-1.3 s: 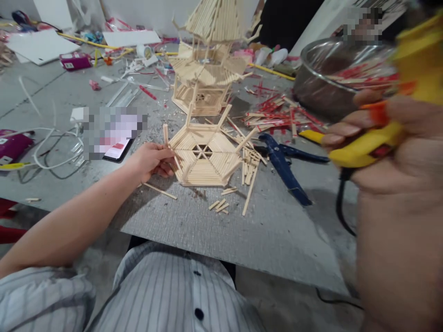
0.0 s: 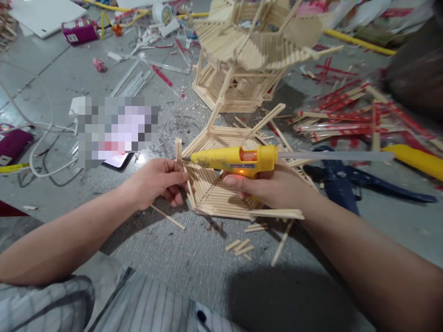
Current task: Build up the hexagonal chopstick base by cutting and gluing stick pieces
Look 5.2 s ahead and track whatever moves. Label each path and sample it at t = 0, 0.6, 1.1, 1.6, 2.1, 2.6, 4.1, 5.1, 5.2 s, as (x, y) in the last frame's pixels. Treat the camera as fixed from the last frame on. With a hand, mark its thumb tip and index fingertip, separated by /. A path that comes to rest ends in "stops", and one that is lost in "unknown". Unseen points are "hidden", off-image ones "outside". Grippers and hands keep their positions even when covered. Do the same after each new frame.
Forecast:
yellow hot glue gun: (244, 162) (244, 160) (244, 160) (245, 158) (246, 158) (247, 156) (246, 155) (255, 157) (254, 157)
right hand: (219, 180)/(221, 177) (218, 179)/(220, 176) (219, 178)/(220, 174) (220, 178)/(223, 177) (222, 176)/(232, 183) (223, 178)/(233, 182) (222, 176)/(231, 182) (234, 176)/(237, 181) (235, 176)/(236, 180)

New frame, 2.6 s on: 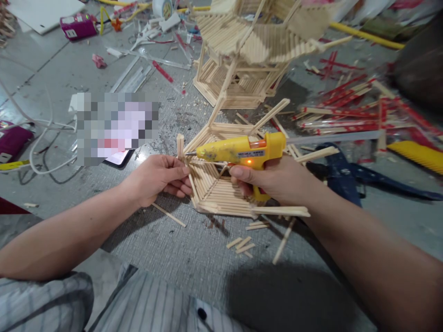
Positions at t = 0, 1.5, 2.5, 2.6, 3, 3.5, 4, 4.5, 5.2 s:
yellow hot glue gun: (249, 152) (248, 152) (257, 153) (256, 153) (256, 152) (262, 157) (267, 161) (267, 164) (265, 171)
right hand: (225, 174)/(235, 179) (224, 173)/(233, 179) (236, 173)/(239, 178) (237, 173)/(238, 177) (236, 174)/(239, 177) (244, 178)/(245, 185) (259, 180)/(256, 192) (268, 181)/(264, 194) (262, 195)/(256, 198)

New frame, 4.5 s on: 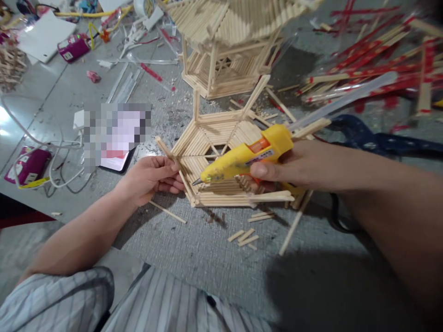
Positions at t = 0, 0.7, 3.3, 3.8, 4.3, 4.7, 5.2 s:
right hand: (248, 173)/(257, 185) (244, 188)/(250, 190) unknown

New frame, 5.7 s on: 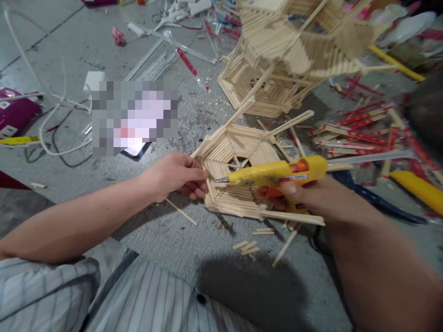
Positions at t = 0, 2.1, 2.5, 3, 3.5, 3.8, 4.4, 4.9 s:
yellow hot glue gun: (285, 173) hidden (282, 185) (279, 184) (284, 177) (283, 176) (306, 170) (421, 214)
short wooden chopstick piece: (208, 183) (208, 186) (207, 186) (206, 186) (207, 185) (207, 182) (197, 183) (197, 183)
left hand: (210, 176)/(207, 183) (214, 176)/(208, 182) (213, 176)/(208, 183) (211, 176)/(207, 182) (210, 175)/(207, 182) (210, 175)/(208, 182) (192, 175)/(188, 187) (182, 161)/(182, 155)

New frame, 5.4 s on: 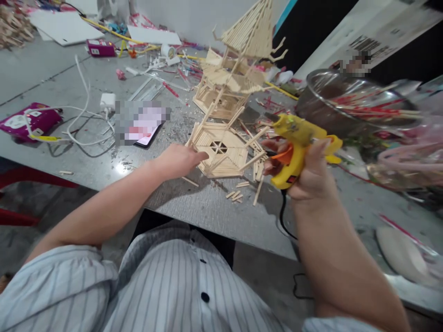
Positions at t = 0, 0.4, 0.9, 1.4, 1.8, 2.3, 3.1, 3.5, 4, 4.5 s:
yellow hot glue gun: (302, 141) (287, 146) (284, 146) (284, 147) (283, 147) (277, 161) (253, 150) (244, 154) (238, 155) (236, 156)
left hand: (196, 161)/(202, 159) (197, 163)/(203, 163) (200, 161)/(201, 161) (200, 161)/(200, 162) (200, 160)/(198, 160) (187, 155)/(189, 158) (189, 157)/(196, 156) stops
right hand: (332, 142)/(281, 152) (304, 147)/(270, 157) (301, 149)/(270, 159) (302, 149)/(268, 158) (302, 148)/(265, 159) (296, 159)/(254, 174) (245, 153)/(235, 168) (241, 155)/(225, 161) (235, 156)/(225, 167) (231, 158)/(218, 166)

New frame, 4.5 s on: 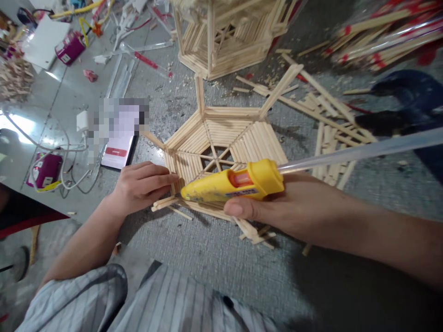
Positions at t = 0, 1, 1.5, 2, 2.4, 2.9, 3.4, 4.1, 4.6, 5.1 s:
right hand: (213, 203)/(206, 201) (217, 205)/(209, 200) (217, 206)/(209, 200) (219, 203)/(211, 199) (219, 206)/(210, 198) (218, 204)/(209, 197) (215, 204)/(205, 197) (214, 205)/(201, 193) stops

